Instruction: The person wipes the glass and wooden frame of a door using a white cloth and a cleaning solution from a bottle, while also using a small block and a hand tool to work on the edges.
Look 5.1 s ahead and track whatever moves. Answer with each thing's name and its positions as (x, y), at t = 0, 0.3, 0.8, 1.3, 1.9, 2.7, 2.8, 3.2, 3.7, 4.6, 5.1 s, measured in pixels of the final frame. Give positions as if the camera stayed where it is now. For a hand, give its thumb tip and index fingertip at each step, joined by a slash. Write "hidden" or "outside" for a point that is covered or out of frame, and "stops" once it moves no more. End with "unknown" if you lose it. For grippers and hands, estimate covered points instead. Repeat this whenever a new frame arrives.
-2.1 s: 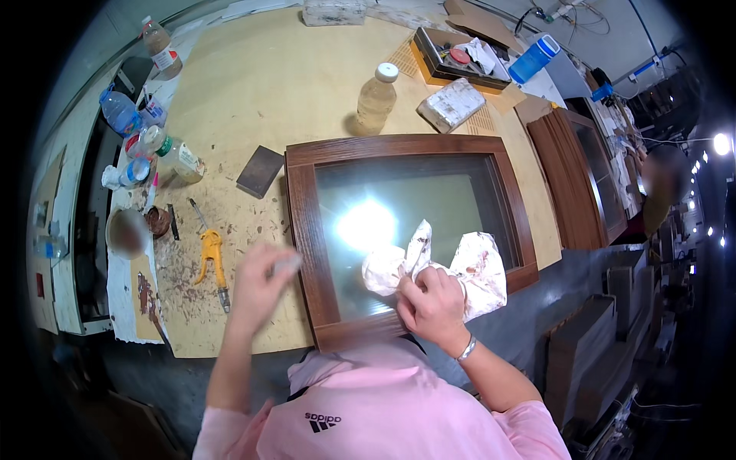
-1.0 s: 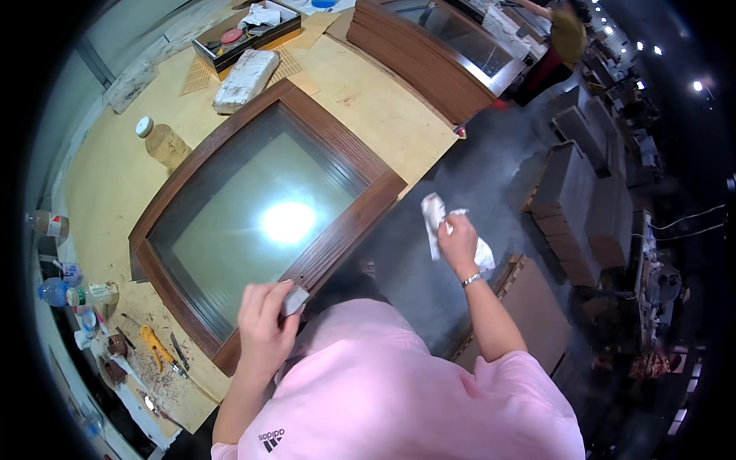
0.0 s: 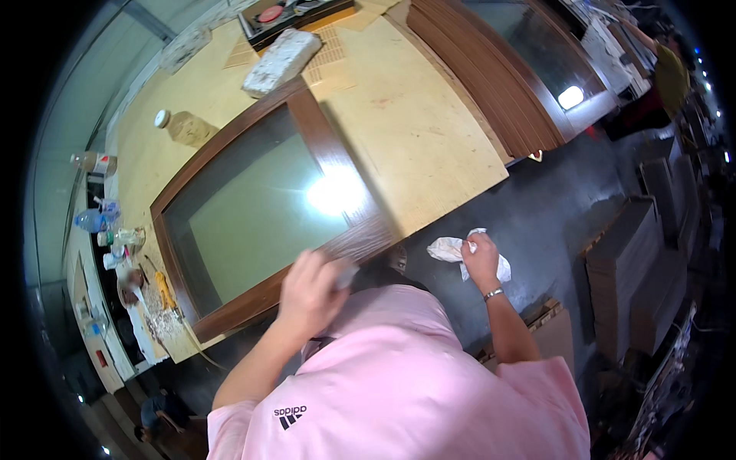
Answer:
stained white cloth: (460, 252) (477, 239) (343, 225) (333, 224) (322, 230) (389, 201) (442, 216) (388, 268) (383, 212) (379, 206) (381, 204)
small grey block: (345, 275) (225, 320) (208, 272) (216, 271) (214, 273) (211, 274) (212, 272) (223, 250) (330, 153) (293, 91) (270, 78)
left hand: (339, 284)/(343, 266) (230, 323)/(221, 314) (213, 273)/(203, 265) (221, 274)/(209, 266) (220, 276)/(208, 268) (215, 276)/(208, 267) (217, 275)/(209, 266) (231, 252)/(221, 241) (331, 155)/(326, 141) (298, 90)/(292, 83) (276, 77)/(265, 73)
right hand: (465, 243)/(468, 241) (488, 229)/(491, 229) (305, 266)/(306, 259) (312, 272)/(310, 254) (302, 261)/(300, 250) (416, 232)/(400, 215) (465, 214)/(457, 200) (375, 227)/(385, 201) (361, 237)/(374, 206) (357, 247)/(368, 217) (366, 237)/(372, 217)

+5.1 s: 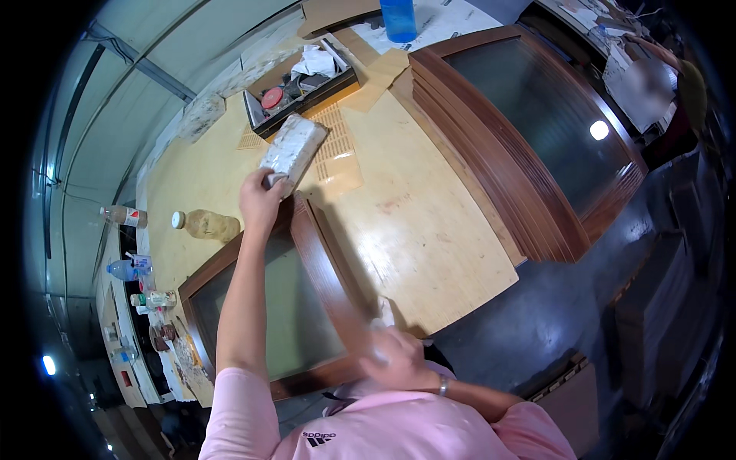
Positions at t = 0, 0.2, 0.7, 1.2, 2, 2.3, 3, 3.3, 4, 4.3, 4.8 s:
stained white cloth: (383, 322) (398, 301) (340, 216) (338, 236) (359, 251) (362, 249) (364, 250) (366, 249) (367, 252) (368, 258) (375, 261)
small grey block: (276, 179) (247, 205) (254, 205) (254, 203) (262, 199) (263, 197) (263, 196) (263, 196) (268, 194) (270, 192) (275, 220)
left hand: (282, 180)/(271, 173) (259, 198)/(250, 198) (263, 198)/(256, 199) (259, 197)/(253, 198) (266, 194)/(259, 194) (266, 193)/(260, 192) (267, 191)/(259, 191) (266, 192)/(259, 191) (270, 190)/(261, 189) (273, 190)/(265, 187) (278, 223)/(270, 207)
right hand: (368, 353)/(374, 335) (390, 284)/(388, 274) (312, 177)/(304, 172) (342, 280)/(329, 269) (321, 231)/(315, 213) (326, 231)/(316, 210) (323, 225)/(316, 213) (326, 227)/(319, 213) (329, 226)/(323, 211) (328, 227)/(327, 214) (328, 269)/(350, 244)

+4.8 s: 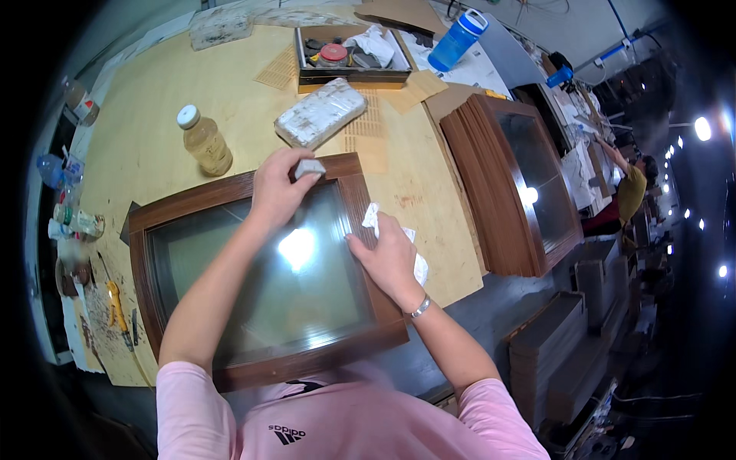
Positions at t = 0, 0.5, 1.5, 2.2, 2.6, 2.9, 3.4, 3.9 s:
stained white cloth: (403, 242) (401, 243) (404, 245) (404, 248) (404, 248) (404, 247) (397, 230) (384, 229)
small grey block: (309, 169) (323, 180) (328, 179) (349, 168) (346, 162) (341, 141) (271, 131) (279, 132)
left hand: (312, 173)/(310, 154) (317, 189)/(329, 173) (316, 182)/(335, 169) (345, 162)/(359, 159) (340, 154)/(354, 156) (333, 134)/(345, 134) (278, 133)/(274, 123) (284, 134)/(277, 123)
right hand: (350, 238)/(376, 220) (344, 237)/(369, 221) (343, 238)/(370, 224) (341, 237)/(368, 222) (340, 236)/(367, 223) (339, 237)/(365, 223) (365, 176)/(357, 170) (377, 184)/(372, 180)

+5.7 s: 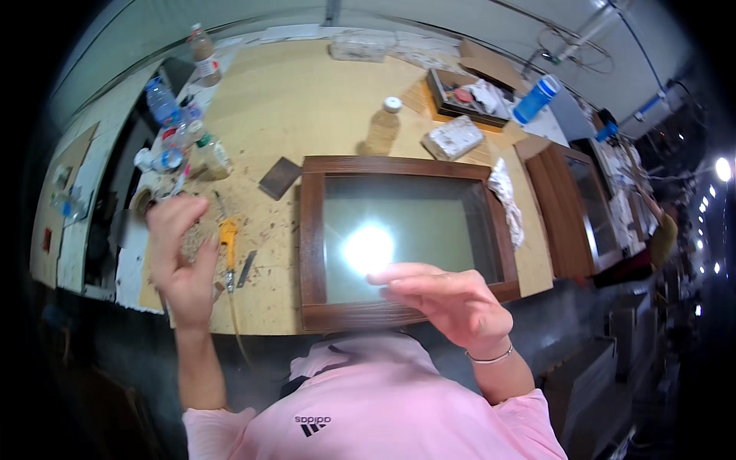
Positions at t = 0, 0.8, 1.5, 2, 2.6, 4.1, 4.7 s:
stained white cloth: (506, 198) (506, 198) (506, 198) (506, 198) (505, 181) (499, 219) (504, 252)
small grey block: hidden hidden (284, 185) (284, 185) (198, 287) (346, 174) (513, 173)

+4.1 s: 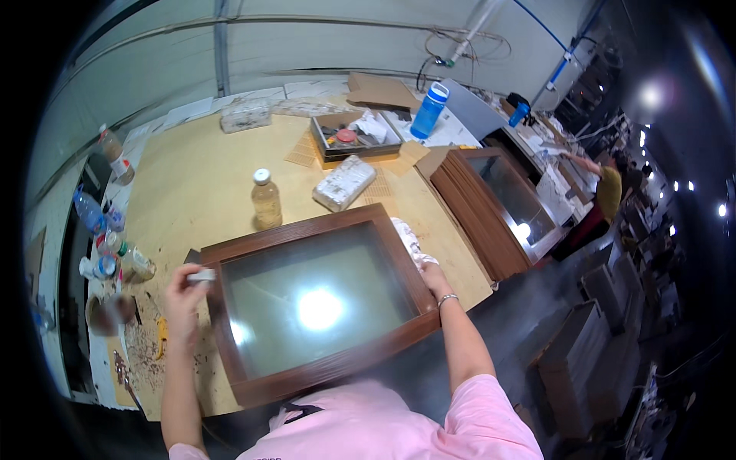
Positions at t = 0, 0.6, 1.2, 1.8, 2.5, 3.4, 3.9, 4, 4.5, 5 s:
stained white cloth: (409, 244) (420, 275) (407, 283) (399, 268) (390, 249) (382, 229) (403, 269) (399, 240) (409, 253) (411, 292)
small grey block: (201, 276) (389, 202) (401, 193) (343, 180) (363, 193) (309, 195) (307, 198) (308, 198) (312, 198) (358, 193)
left hand: (201, 287)/(195, 271) (361, 213)/(372, 204) (369, 201)/(383, 198) (317, 192)/(314, 181) (345, 209)/(343, 194) (298, 206)/(290, 201) (310, 205)/(301, 201) (312, 206)/(303, 202) (314, 205)/(305, 200) (338, 208)/(349, 194)
right hand: (411, 271)/(415, 268) (424, 287)/(424, 276) (411, 288)/(409, 279) (369, 205)/(368, 196) (391, 241)/(391, 235) (371, 252)/(367, 244) (398, 259)/(398, 249) (394, 234)/(396, 227) (398, 239)/(403, 240) (404, 286)/(409, 279)

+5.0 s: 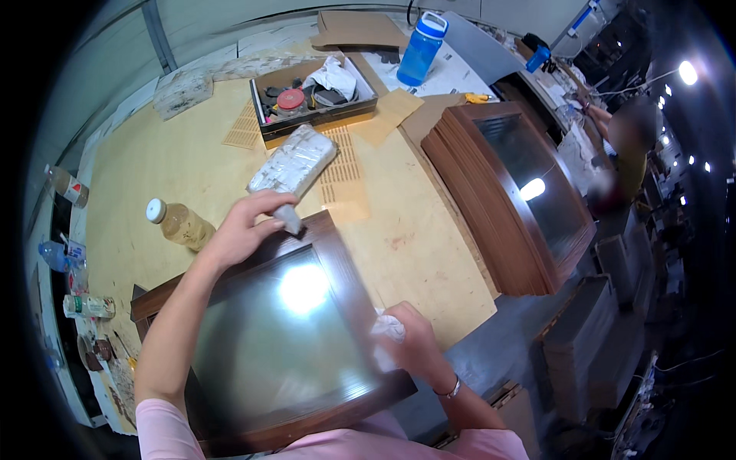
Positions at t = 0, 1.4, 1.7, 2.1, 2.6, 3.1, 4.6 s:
stained white cloth: (386, 337) (380, 335) (335, 239) (324, 220) (361, 258) (372, 313) (427, 418)
small grey block: (287, 217) (321, 185) (265, 198) (270, 197) (268, 196) (279, 190) (420, 382)
left hand: (278, 225)/(292, 201) (309, 196)/(324, 177) (262, 203)/(260, 188) (270, 201)/(264, 187) (275, 201)/(268, 188) (281, 192)/(277, 181) (411, 373)/(434, 372)
right hand: (376, 332)/(384, 322) (373, 334)/(382, 324) (333, 251)/(335, 232) (327, 209)/(335, 192) (364, 269)/(369, 255) (385, 319)/(384, 300) (436, 407)/(438, 406)

